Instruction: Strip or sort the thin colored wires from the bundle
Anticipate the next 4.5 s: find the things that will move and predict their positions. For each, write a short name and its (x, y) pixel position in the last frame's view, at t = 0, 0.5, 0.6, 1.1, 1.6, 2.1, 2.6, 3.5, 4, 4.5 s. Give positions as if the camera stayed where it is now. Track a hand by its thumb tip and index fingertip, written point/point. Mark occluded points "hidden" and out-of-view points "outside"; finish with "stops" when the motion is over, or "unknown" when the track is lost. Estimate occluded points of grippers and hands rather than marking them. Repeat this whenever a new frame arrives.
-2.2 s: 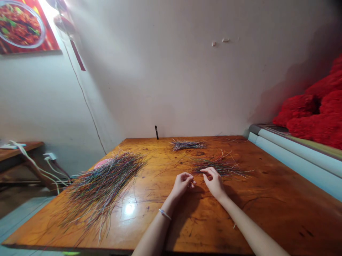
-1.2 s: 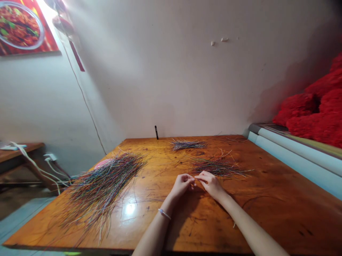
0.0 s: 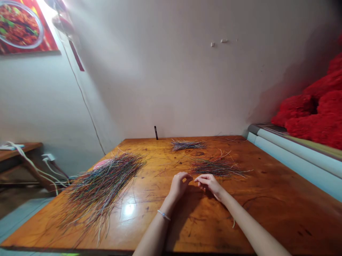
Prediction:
right hand: (197, 178)/(195, 183) (197, 182)/(195, 183) (196, 182)/(194, 182) (196, 181)/(192, 179) (198, 177)/(195, 179) (197, 179)/(197, 183) (202, 174)/(202, 179) (198, 178)/(197, 182) stops

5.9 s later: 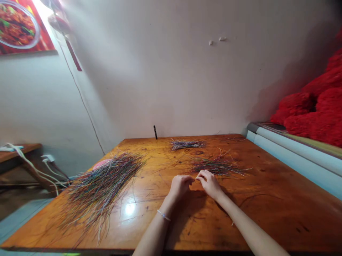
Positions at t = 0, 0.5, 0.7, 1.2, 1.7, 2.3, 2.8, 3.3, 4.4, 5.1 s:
right hand: (198, 177)/(199, 182) (198, 177)/(199, 182) (197, 178)/(199, 183) (198, 178)/(199, 183) (197, 179)/(198, 183) (199, 177)/(200, 182) (199, 177)/(200, 182) (198, 178)/(194, 174) (198, 178)/(195, 179) (199, 177)/(195, 174)

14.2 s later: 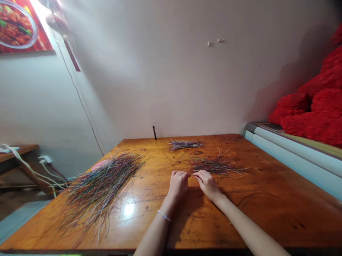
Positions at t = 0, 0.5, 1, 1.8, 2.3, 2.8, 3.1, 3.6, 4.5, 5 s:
thin reddish wire: (192, 175) (193, 175) (193, 174) (192, 174) (190, 171) (189, 165) (191, 161) (187, 163) (167, 171) (164, 176)
left hand: (188, 177)/(191, 178) (189, 178)/(193, 179) (186, 177)/(191, 178) (183, 176)/(187, 178) (178, 173)/(183, 173) (174, 168)/(178, 168) (170, 166)/(172, 165) (164, 164)/(166, 163) (130, 177)/(129, 171) (124, 183)/(118, 182)
right hand: (196, 177)/(193, 176) (198, 177)/(193, 179) (202, 175)/(196, 177) (204, 175)/(196, 177) (203, 174)/(197, 173) (205, 169)/(200, 168) (213, 164)/(211, 161) (214, 167)/(209, 164) (208, 172)/(201, 171) (207, 175)/(200, 173)

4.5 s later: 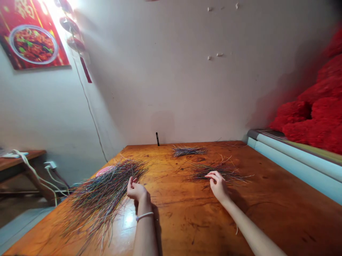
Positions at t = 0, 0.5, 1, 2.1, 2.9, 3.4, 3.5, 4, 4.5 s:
thin reddish wire: (171, 177) (168, 183) hidden (196, 180) (191, 176) (188, 172) (187, 173) (188, 175) (196, 182)
left hand: (134, 183)/(133, 176) (129, 189)/(123, 188) (127, 187)/(112, 191) (192, 186)/(193, 180) (181, 176)/(182, 177) (172, 169)/(171, 169) (168, 169)/(168, 169) (173, 170)/(174, 169) (195, 183)/(197, 183)
right hand: (212, 179)/(205, 178) (211, 182)/(204, 180) (212, 187)/(202, 182) (210, 187)/(200, 182) (212, 187)/(202, 177) (211, 185)/(200, 170) (211, 185)/(200, 169) (206, 183)/(197, 180) (197, 186)/(194, 180)

